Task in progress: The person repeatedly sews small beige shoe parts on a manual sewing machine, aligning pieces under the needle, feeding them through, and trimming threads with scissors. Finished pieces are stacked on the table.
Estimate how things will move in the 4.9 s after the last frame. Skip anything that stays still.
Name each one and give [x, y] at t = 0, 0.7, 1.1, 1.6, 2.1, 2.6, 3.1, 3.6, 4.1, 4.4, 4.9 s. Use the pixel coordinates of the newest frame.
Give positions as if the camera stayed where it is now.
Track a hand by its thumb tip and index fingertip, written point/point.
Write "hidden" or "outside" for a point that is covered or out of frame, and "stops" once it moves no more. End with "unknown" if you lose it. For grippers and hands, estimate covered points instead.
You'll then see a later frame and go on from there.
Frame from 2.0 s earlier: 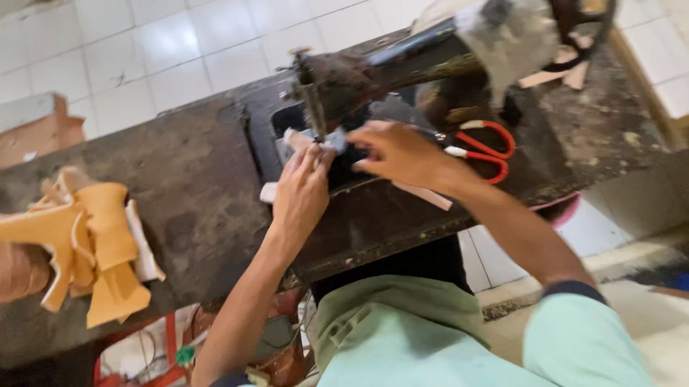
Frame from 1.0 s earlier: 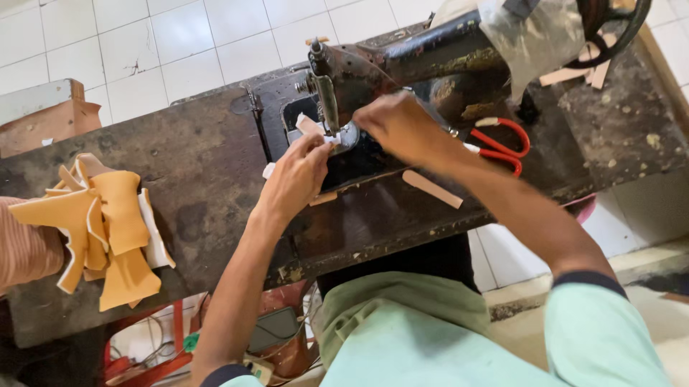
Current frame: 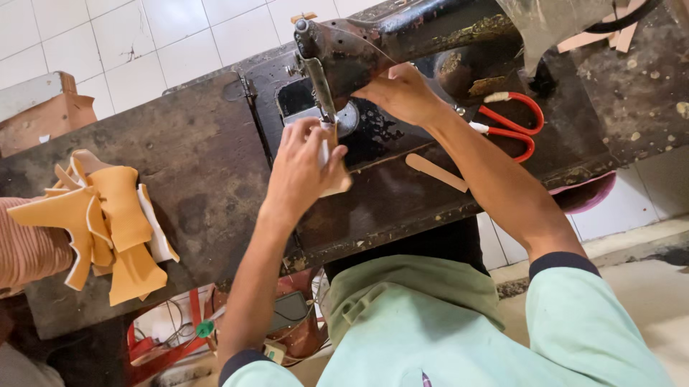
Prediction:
beige and white shoe upper piece: [332, 161] [355, 151] [364, 122] [349, 114] [345, 112] [294, 88] [304, 125] [323, 141] [348, 146] stops
black sewing machine handwheel: [619, 9] [619, 9] [619, 9] [619, 9] [619, 9] [619, 9] [619, 9] outside outside outside outside
left hand: [345, 148]/[327, 132] [321, 133]/[312, 110] [334, 145]/[312, 132] [337, 151]/[321, 129] [320, 130]/[324, 111] [324, 132]/[317, 112] [340, 155]/[320, 131] [386, 151]/[344, 128] [318, 125]/[301, 129] [313, 128]/[302, 135] [311, 132]/[302, 139]
right hand: [369, 84]/[366, 94] [361, 77]/[355, 88] [362, 81]/[348, 94] [364, 83]/[346, 80] [361, 84]/[338, 82] [363, 81]/[346, 85] [354, 86]/[362, 103] outside [424, 71]/[417, 71] [314, 57]/[299, 41] outside

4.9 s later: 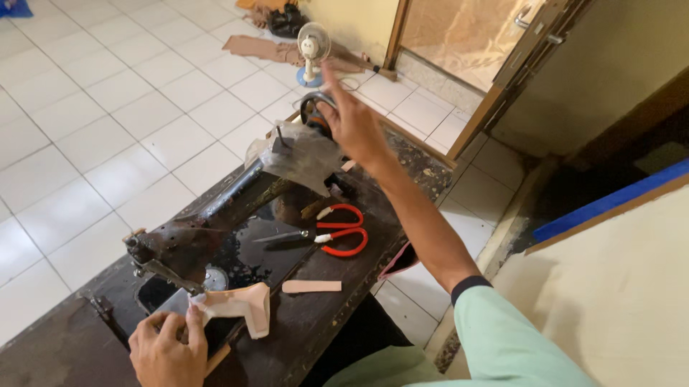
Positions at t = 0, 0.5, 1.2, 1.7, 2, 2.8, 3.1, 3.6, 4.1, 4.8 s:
beige and white shoe upper piece: [239, 303] [210, 350] [199, 341] [163, 345] [168, 328] [166, 327] [158, 315] [150, 311] [147, 297] [145, 293]
long beige strip with rounded end: [311, 286] [311, 286] [309, 284] [258, 264] [232, 269] [229, 275] [227, 271] [225, 268] [228, 275] [219, 280]
black sewing machine handwheel: [323, 118] [321, 120] [344, 134] [344, 134] [344, 134] [344, 134] [344, 132] [354, 129] [318, 146] [318, 146]
left hand: [192, 310]/[185, 321] [158, 364]/[158, 376] [180, 335]/[158, 335] [228, 312]/[208, 308] [228, 316]/[215, 312] [226, 321]/[215, 301] [223, 323]/[210, 293] [217, 320]/[208, 290] [205, 318]/[203, 299] [204, 318]/[199, 301]
right hand: [317, 106]/[323, 70] [310, 103]/[325, 105] [319, 296]/[318, 271] [262, 264]/[260, 260] [232, 269]/[233, 260] [238, 256]/[236, 254] [341, 124]/[335, 127] [363, 110]/[365, 110] [243, 249]/[236, 251] [240, 280]/[228, 271]

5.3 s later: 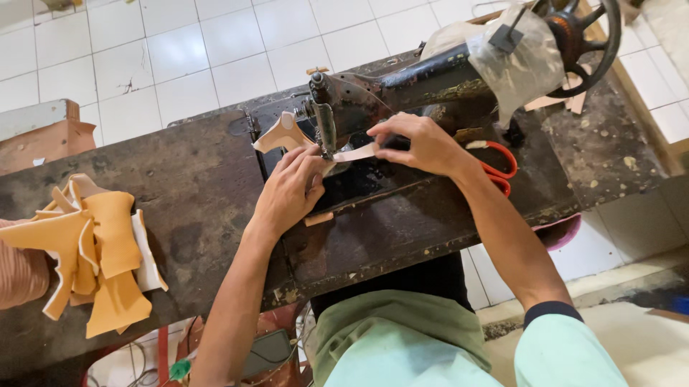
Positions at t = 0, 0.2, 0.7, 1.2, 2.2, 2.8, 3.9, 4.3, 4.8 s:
beige and white shoe upper piece: [286, 133] [286, 134] [290, 134] [286, 136] [284, 136] [279, 138] [338, 180] [336, 179] [334, 174]
long beige strip with rounded end: [356, 153] [356, 149] [368, 148] [348, 155] [340, 157] [341, 153] hidden hidden hidden
left hand: [319, 181]/[322, 163] [319, 183]/[321, 164] [351, 172]/[353, 149] [344, 167]/[348, 150] [320, 177]/[318, 166] [322, 174]/[318, 164] [326, 183]/[326, 166] [320, 211]/[323, 169] [320, 179]/[319, 166]
right hand: [381, 155]/[371, 132] [381, 148]/[374, 133] [383, 146]/[378, 137] [381, 174]/[374, 164] [359, 164]/[352, 158] [357, 155]/[347, 149] [345, 125]/[344, 100] [352, 131]/[359, 141] [348, 131]/[356, 144]

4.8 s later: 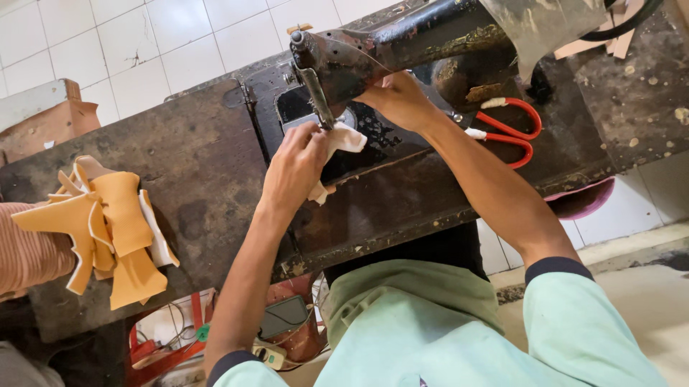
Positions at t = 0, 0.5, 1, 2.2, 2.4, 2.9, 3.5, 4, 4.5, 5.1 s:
beige and white shoe upper piece: [338, 143] [338, 139] [367, 141] [368, 136] [367, 133] [322, 116] [324, 124] [317, 117] [304, 95] [349, 25]
long beige strip with rounded end: hidden hidden [299, 140] hidden hidden hidden [344, 162] [340, 155] [335, 140] [329, 134]
left hand: [324, 150]/[323, 136] [327, 145]/[324, 137] [346, 152]/[340, 150] [308, 135]/[311, 129] [309, 135]/[311, 130] [332, 143]/[328, 134] [337, 147]/[317, 120] [337, 154]/[317, 118] [335, 152]/[316, 114] [329, 142]/[318, 114]
right hand: [352, 95]/[363, 108] [351, 93]/[359, 103] [346, 88]/[341, 61] [355, 93]/[354, 98] [356, 92]/[356, 99] [353, 88]/[349, 89] [353, 126]/[354, 119] [358, 144]/[345, 135] [360, 142]/[346, 135] [355, 123]/[349, 116]

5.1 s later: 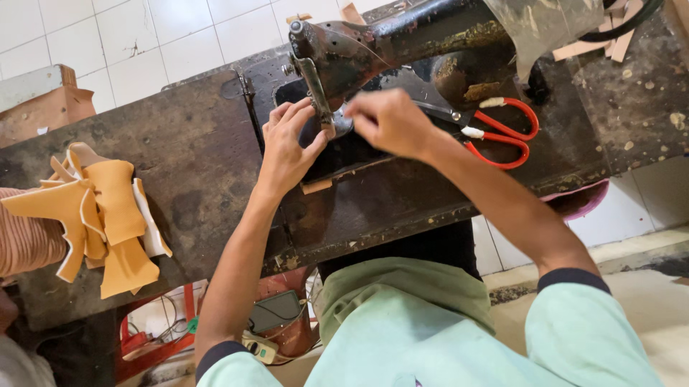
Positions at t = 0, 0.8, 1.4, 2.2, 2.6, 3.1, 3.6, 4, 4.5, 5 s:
beige and white shoe upper piece: [350, 19] [334, 16] [238, 121] [255, 158] [299, 196] [308, 194] [320, 175] [312, 163] [295, 155] [298, 147]
long beige strip with rounded end: [327, 129] [319, 129] [312, 129] [322, 131] [324, 138] [328, 135] [329, 132] [329, 129] hidden hidden
left hand: [326, 136]/[316, 108] [322, 126]/[317, 109] [322, 144]/[311, 124] [327, 165]/[324, 128] [336, 166]/[326, 138] [338, 166]/[333, 144] [349, 156]/[337, 140] [344, 150]/[334, 132] [337, 143]/[330, 132] [350, 145]/[318, 126]
right hand: [353, 118]/[348, 111] [346, 91]/[338, 89] [346, 93]/[334, 84] [347, 95]/[341, 97] [353, 126]/[351, 118] [352, 138]/[340, 128] [352, 137]/[337, 126] [353, 134]/[339, 125] [355, 133]/[340, 125] [359, 135]/[340, 124]

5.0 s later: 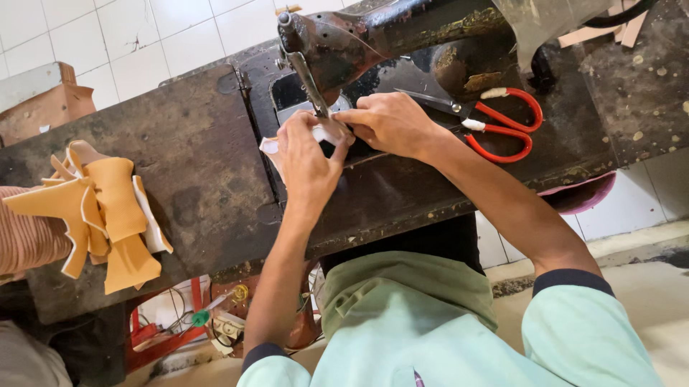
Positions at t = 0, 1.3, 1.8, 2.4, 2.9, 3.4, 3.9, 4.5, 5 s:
beige and white shoe upper piece: [296, 142] [279, 92] stops
tan foam-backed shoe upper piece: [60, 205] [60, 205] [127, 149] [270, 167] [348, 170] [379, 179] [357, 178] [371, 180] [372, 186]
left hand: [349, 140]/[317, 120] [154, 185]/[92, 193] [164, 163]/[141, 161] [249, 188]/[254, 183] [348, 183]/[332, 170] [382, 193]/[365, 181] [345, 185]/[339, 169] [363, 188]/[358, 172] [367, 192]/[359, 171]
right hand: [358, 128]/[339, 117] [489, 81]/[502, 65] [340, 193]/[332, 152] [319, 177]/[305, 161] [352, 167]/[355, 164] [377, 168]/[380, 156] [368, 187]/[367, 176] [377, 174]/[376, 163] [375, 175]/[374, 159]

